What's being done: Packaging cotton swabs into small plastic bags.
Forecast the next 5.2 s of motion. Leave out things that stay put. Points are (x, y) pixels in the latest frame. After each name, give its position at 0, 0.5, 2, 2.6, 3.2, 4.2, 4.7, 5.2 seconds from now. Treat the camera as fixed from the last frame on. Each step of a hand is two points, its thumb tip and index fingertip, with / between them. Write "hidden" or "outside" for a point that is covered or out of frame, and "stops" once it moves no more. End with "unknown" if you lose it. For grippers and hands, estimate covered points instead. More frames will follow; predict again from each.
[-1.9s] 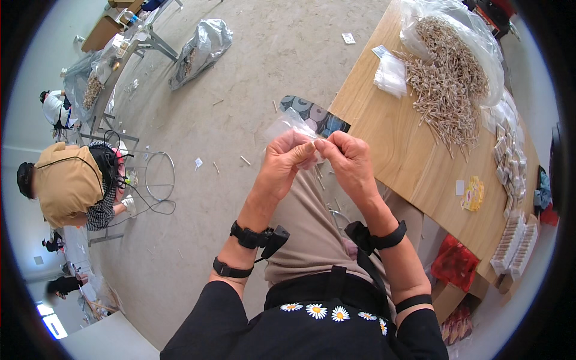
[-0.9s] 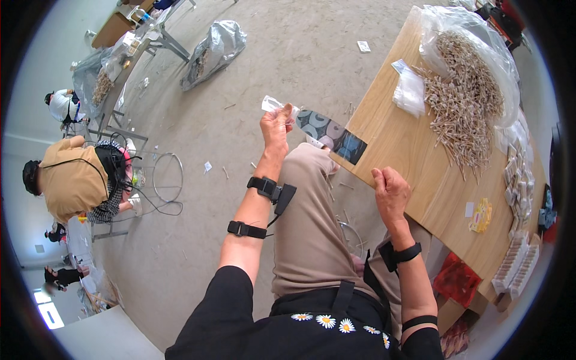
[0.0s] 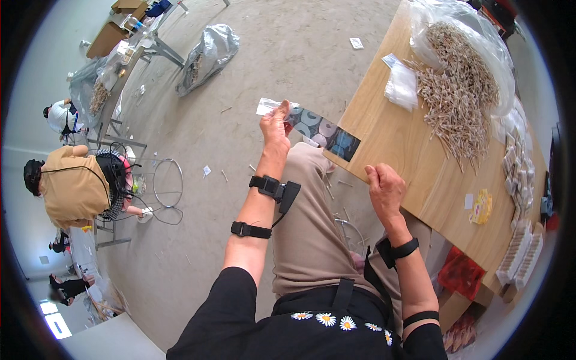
small clear plastic bag: (275, 109) (272, 106) (300, 120) (306, 123) (317, 128) stops
left hand: (284, 99)/(282, 105) (283, 97)/(280, 102) (315, 119)/(302, 113) (317, 126)/(307, 123) (344, 168)/(338, 148) (394, 201)/(408, 168) (396, 202)/(407, 169) unknown
right hand: (369, 167)/(377, 178) (367, 167)/(377, 178) (366, 168)/(374, 176) (362, 166)/(370, 174) (436, 156)/(440, 154) (429, 168)/(431, 166) (446, 166)/(448, 166) (445, 161)/(445, 159)

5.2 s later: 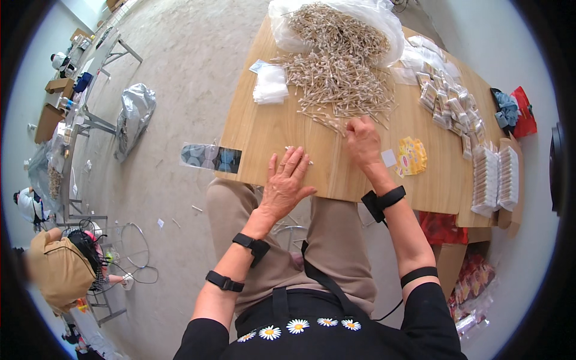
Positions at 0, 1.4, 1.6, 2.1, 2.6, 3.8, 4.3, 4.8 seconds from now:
right hand: (350, 131)/(350, 130) (322, 150)/(327, 148) (319, 150)/(322, 149) (329, 144)/(329, 143) (313, 151)/(314, 146) (329, 131)/(331, 130) (314, 151)/(315, 149) (322, 136)/(323, 134)

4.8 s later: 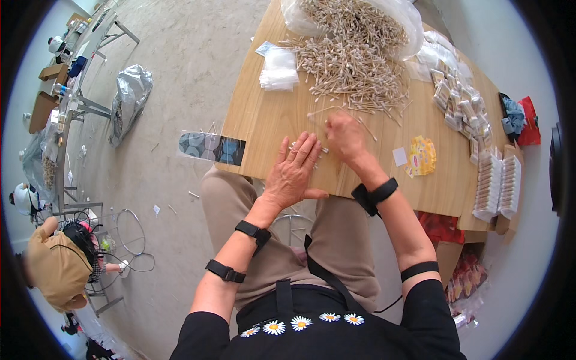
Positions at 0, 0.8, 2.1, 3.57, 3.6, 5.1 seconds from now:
right hand: (331, 127)/(332, 125) (325, 113)/(323, 111) (359, 144)/(361, 143) (337, 127)/(338, 125) (338, 126)/(339, 125) (334, 163)/(341, 137)

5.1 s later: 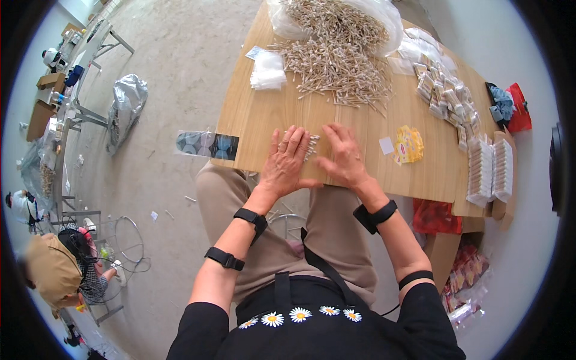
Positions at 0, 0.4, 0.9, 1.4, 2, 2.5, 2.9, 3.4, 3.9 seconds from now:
bunch of wooden cotton swabs: (303, 145) (307, 146) (290, 149) stops
left hand: (318, 186)/(306, 133) (306, 179)/(304, 134) (286, 176)/(274, 133) (282, 170)/(272, 129) (284, 170)/(284, 132) (284, 169)/(284, 132) (286, 168)/(282, 131) (284, 178)/(270, 135) (284, 170)/(285, 136)
right hand: (323, 155)/(328, 130) (313, 186)/(313, 137) (297, 182)/(306, 137) unknown

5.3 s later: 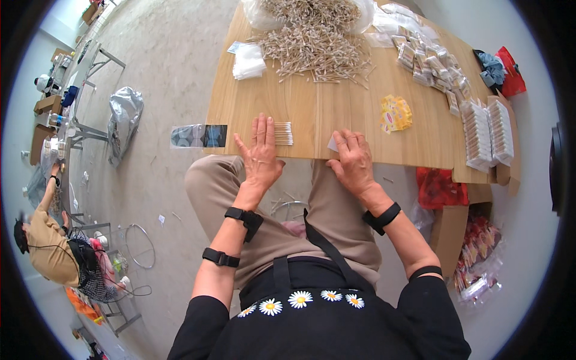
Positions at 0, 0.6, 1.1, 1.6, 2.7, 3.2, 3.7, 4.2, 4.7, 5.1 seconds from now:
small clear plastic bag: (188, 136) (188, 136) (188, 136) (188, 136) (188, 136) (188, 136) (201, 138) (202, 138) (207, 138) (184, 136)
bunch of wooden cotton swabs: (278, 134) (276, 133) (276, 133) (276, 133) (277, 135) (278, 134) (279, 134) (277, 133) (257, 136) (244, 135)
yellow label card with white back: (335, 144) (311, 164) (294, 159) (288, 146) (277, 134) (277, 134) (278, 134) (275, 133) (255, 135) (242, 134)
left hand: (280, 162)/(269, 120) (302, 162)/(292, 136) (287, 157)/(285, 145) (274, 153)/(271, 143) (271, 165)/(261, 119) (258, 156)/(242, 121) (214, 137)/(204, 133) (213, 134)/(209, 132) (213, 137)/(209, 133) (202, 132)/(200, 129)
right hand: (334, 162)/(337, 135) (317, 156)/(315, 158) (304, 154)/(303, 157) (295, 142)/(296, 145) (285, 169)/(282, 121) unknown

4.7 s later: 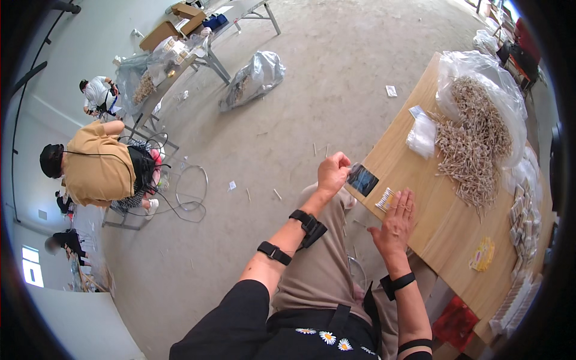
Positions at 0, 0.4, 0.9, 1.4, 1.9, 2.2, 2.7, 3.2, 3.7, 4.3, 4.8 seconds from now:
small clear plastic bag: (346, 169) (332, 154) (334, 154) stops
bunch of wooden cotton swabs: (389, 202) (380, 193) (368, 182) (356, 171) (354, 171) stops
yellow label card with white back: (391, 202) (381, 193) (370, 182) (358, 170) (355, 171) stops
left hand: (348, 169)/(347, 164) (346, 161)/(346, 158) (347, 164)/(349, 161) (345, 170)/(346, 161) (343, 175)/(344, 166) (343, 175)/(341, 167) (344, 174)/(341, 166) (345, 171)/(342, 164) (346, 166)/(345, 160) (350, 166)/(351, 161) (336, 174)/(334, 179)

